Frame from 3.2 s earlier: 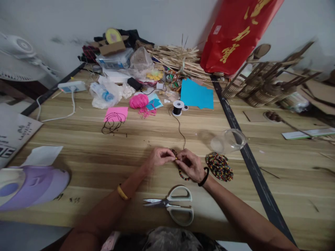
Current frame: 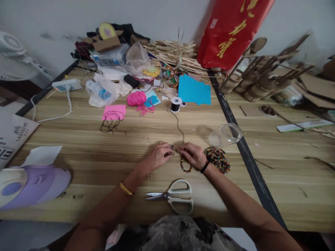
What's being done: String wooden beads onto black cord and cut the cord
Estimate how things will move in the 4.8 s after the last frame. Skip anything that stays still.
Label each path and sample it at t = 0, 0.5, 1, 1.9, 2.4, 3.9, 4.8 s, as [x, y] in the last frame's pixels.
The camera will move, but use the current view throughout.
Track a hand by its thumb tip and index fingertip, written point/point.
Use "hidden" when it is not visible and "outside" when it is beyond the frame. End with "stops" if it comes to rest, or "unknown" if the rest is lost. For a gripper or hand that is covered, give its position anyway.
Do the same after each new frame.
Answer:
right hand: [181, 151]/[180, 151] [183, 148]/[184, 148] [183, 148]/[181, 148] [178, 153]/[176, 154] [179, 153]/[178, 156] [178, 154]/[178, 156] [176, 156]/[176, 154]

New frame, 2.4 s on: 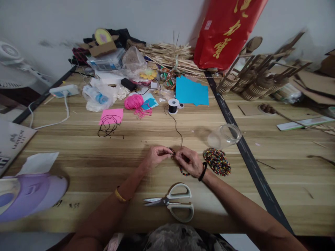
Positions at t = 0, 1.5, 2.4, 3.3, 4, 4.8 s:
left hand: [172, 157]/[172, 154] [173, 158]/[173, 156] [174, 157]/[172, 157] [174, 158]/[173, 157] [172, 155]/[172, 153] [178, 164]/[177, 164]

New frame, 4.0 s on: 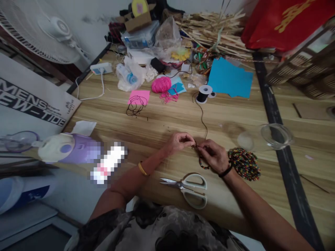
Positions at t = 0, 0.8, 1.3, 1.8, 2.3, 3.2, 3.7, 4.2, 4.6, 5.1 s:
black cord strung with wooden beads: [201, 163] [198, 162] [201, 163] [200, 162] [193, 165] [188, 166] stops
left hand: [195, 145]/[195, 143] [199, 155]/[198, 155] [197, 149]/[194, 150] [194, 148]/[193, 149] [192, 147]/[191, 148] [188, 147]/[188, 149] [191, 148]/[192, 149] [194, 151]/[195, 149] [194, 151]/[195, 149] [188, 148]/[188, 150]
right hand: [199, 149]/[199, 150] [201, 152]/[201, 152] [217, 144]/[213, 142] [214, 160]/[207, 155] [202, 161]/[202, 157] [199, 155]/[198, 156] [197, 155]/[194, 156] [197, 154]/[193, 149] [198, 153]/[193, 152] [198, 153]/[191, 149]

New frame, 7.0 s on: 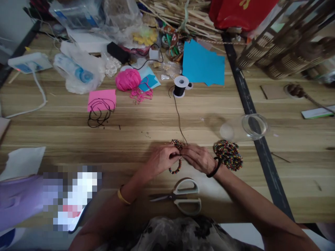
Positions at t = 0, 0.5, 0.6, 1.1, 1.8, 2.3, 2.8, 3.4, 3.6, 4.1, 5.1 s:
black cord strung with wooden beads: [177, 169] [178, 170] [180, 169] [179, 169] [179, 168] [178, 169] [179, 168] [179, 168] [179, 169] [181, 164] [178, 167]
left hand: [180, 157]/[179, 157] [179, 158]/[179, 158] [180, 158]/[179, 158] [166, 180]/[165, 180] [80, 219]/[32, 240] [88, 213]/[41, 229] [88, 208]/[51, 218] [121, 202]/[101, 202] [172, 175]/[174, 161] [185, 154]/[188, 149] [178, 155]/[181, 156]

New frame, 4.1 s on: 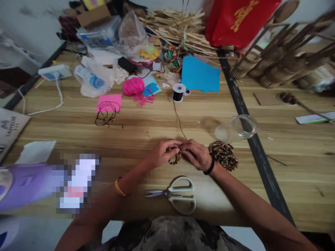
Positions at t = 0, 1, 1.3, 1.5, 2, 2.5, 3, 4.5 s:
left hand: [180, 151]/[184, 146] [174, 152]/[177, 154] [172, 151]/[175, 153] stops

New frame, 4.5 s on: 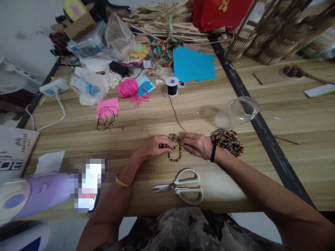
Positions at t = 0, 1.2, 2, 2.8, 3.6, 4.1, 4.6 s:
left hand: [172, 150]/[173, 150] [171, 153]/[172, 153] [171, 156]/[171, 158] [172, 158]/[171, 160] [174, 159]/[174, 161] [177, 162]/[176, 161] [178, 160]/[177, 161]

